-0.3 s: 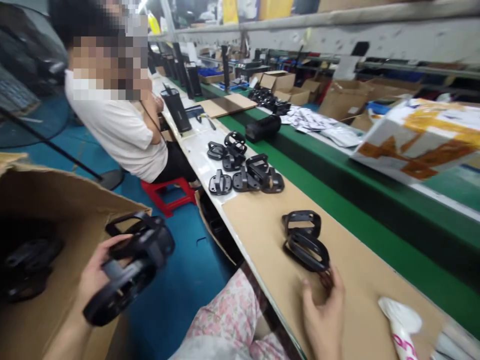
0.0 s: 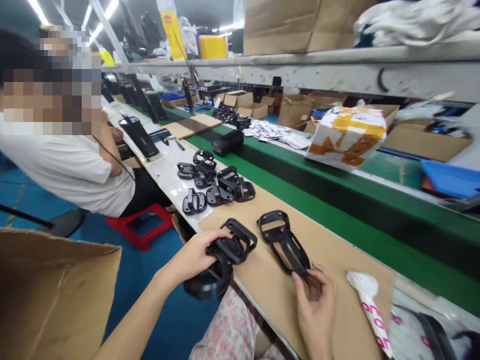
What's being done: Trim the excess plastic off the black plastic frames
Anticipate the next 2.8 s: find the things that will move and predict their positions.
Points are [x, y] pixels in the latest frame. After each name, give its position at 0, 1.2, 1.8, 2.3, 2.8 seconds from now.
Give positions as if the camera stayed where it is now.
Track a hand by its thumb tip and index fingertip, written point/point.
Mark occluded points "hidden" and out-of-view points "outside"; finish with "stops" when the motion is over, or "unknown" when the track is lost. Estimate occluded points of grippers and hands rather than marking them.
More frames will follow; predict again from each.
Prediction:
pile of black plastic frames: [214, 184] [214, 184] [214, 184] [209, 182] [194, 170]
black plastic frame with handle: [209, 277] [248, 235] [253, 238] stops
black plastic frame with handle: [236, 238] [256, 210] stops
left hand: [211, 255]/[232, 238] [247, 238]/[238, 210] [210, 216]/[189, 199] [216, 209]/[197, 191] [195, 188]/[183, 175]
right hand: [298, 276]/[309, 270] [310, 270]/[320, 255] [295, 215]/[299, 204] [240, 201]/[233, 172] [217, 186]/[212, 163]

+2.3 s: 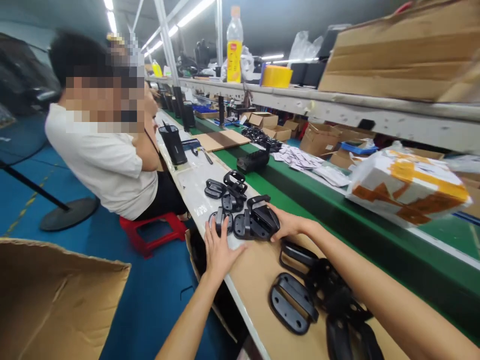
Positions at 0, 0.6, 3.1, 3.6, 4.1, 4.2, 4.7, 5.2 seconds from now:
pile of black plastic frames: [241, 210] [223, 190] stops
black plastic frame with handle: hidden hidden hidden outside outside [217, 335] [277, 244] [268, 228]
black plastic frame with handle: hidden hidden hidden hidden outside outside [279, 283] [284, 271]
left hand: [243, 243]/[226, 217] [221, 210]/[211, 193] unknown
right hand: [274, 241]/[267, 202] [245, 213]/[242, 185] unknown

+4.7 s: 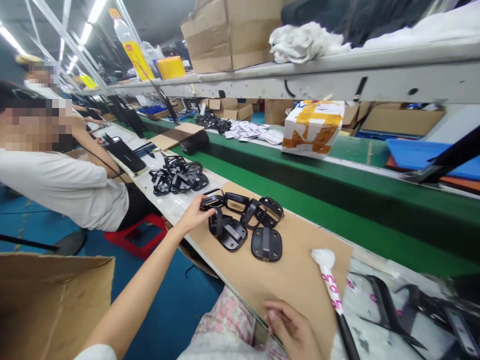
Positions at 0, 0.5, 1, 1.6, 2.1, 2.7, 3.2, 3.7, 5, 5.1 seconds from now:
black plastic frame with handle: [212, 200] [205, 192] [255, 250] [312, 243] [309, 245] [316, 255] [325, 267] [334, 273] [344, 288] [341, 286]
thin black U-shaped strip: hidden [378, 293] [378, 293] [386, 289] [370, 285] [305, 255] hidden hidden hidden hidden
left hand: [214, 209]/[210, 201] [205, 200]/[199, 193] [243, 240]/[245, 246] [331, 239]/[327, 246] [319, 237]/[313, 246] [314, 235]/[318, 245] [326, 245]/[324, 250] [325, 240]/[324, 260] [332, 252]/[329, 271] [333, 254]/[328, 272]
right hand: [271, 311]/[262, 308] [279, 307]/[268, 303] [289, 318]/[295, 272] [372, 312]/[366, 299] [393, 307]/[391, 311] [319, 279]/[310, 274] [334, 284]/[348, 270] [324, 274]/[351, 250] [331, 288]/[357, 259] [330, 287]/[355, 259]

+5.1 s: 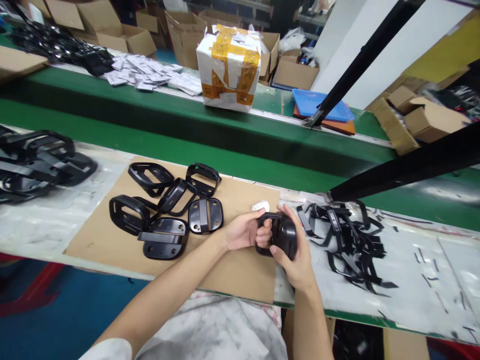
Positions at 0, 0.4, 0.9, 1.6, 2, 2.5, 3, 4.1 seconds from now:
mallet with white wrapped head: [262, 209] [262, 209] [262, 209] [262, 209] [262, 209] [262, 209] [262, 209] [284, 252]
black plastic frame with handle: [277, 235] [273, 233] [271, 231] [270, 227] [279, 232] [293, 228] [266, 216] [264, 211]
left hand: [268, 208]/[266, 226] [267, 209]/[261, 226] [273, 216]/[270, 221] [267, 207]/[264, 215] [269, 206]/[264, 223] [280, 233]/[267, 235] [255, 222]/[255, 230] [251, 209]/[246, 210]
right hand: [270, 241]/[285, 206] [266, 242]/[281, 207] [265, 237]/[281, 208] [262, 236]/[279, 205] [271, 243]/[288, 205] [283, 234]/[307, 201] [274, 246]/[293, 211] [286, 267]/[279, 256]

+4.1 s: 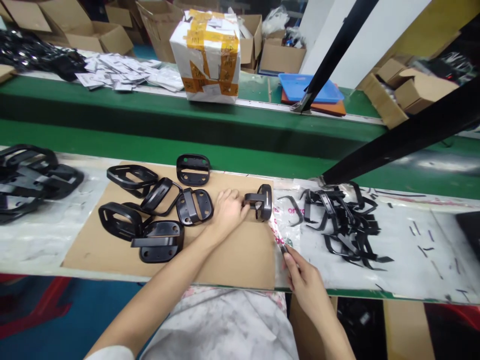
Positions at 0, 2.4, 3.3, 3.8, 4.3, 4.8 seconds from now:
mallet with white wrapped head: [280, 240] hidden [276, 203] [278, 193] [281, 215] [283, 236]
black plastic frame with handle: [259, 202] hidden [261, 226] [261, 215] [255, 203] [254, 203]

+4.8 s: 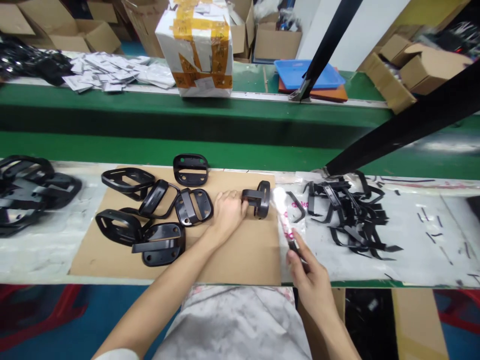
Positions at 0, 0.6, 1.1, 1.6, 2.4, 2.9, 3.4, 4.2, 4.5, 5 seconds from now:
mallet with white wrapped head: [289, 232] [270, 239] [286, 238] [290, 255] hidden hidden [258, 222] [288, 232] stops
black plastic frame with handle: [257, 199] [258, 199] [257, 198] [248, 250] outside outside hidden hidden hidden hidden
black plastic frame with handle: [194, 206] [194, 206] [194, 206] [194, 206] [194, 206] [194, 206] [194, 206] [227, 204] [235, 213] [237, 225]
thin black U-shaped strip: [297, 205] [297, 205] [297, 205] [297, 205] [297, 205] [297, 205] [297, 205] [308, 195] [272, 213] [239, 242]
left hand: [243, 198]/[242, 200] [243, 199]/[242, 199] [244, 198]/[242, 201] [258, 214]/[257, 218] outside outside outside [218, 205]/[220, 186] [239, 210]/[244, 204] [229, 215]/[236, 213]
right hand: [290, 254]/[293, 233] [283, 256]/[285, 236] [290, 254]/[290, 235] [282, 245]/[278, 229] unknown

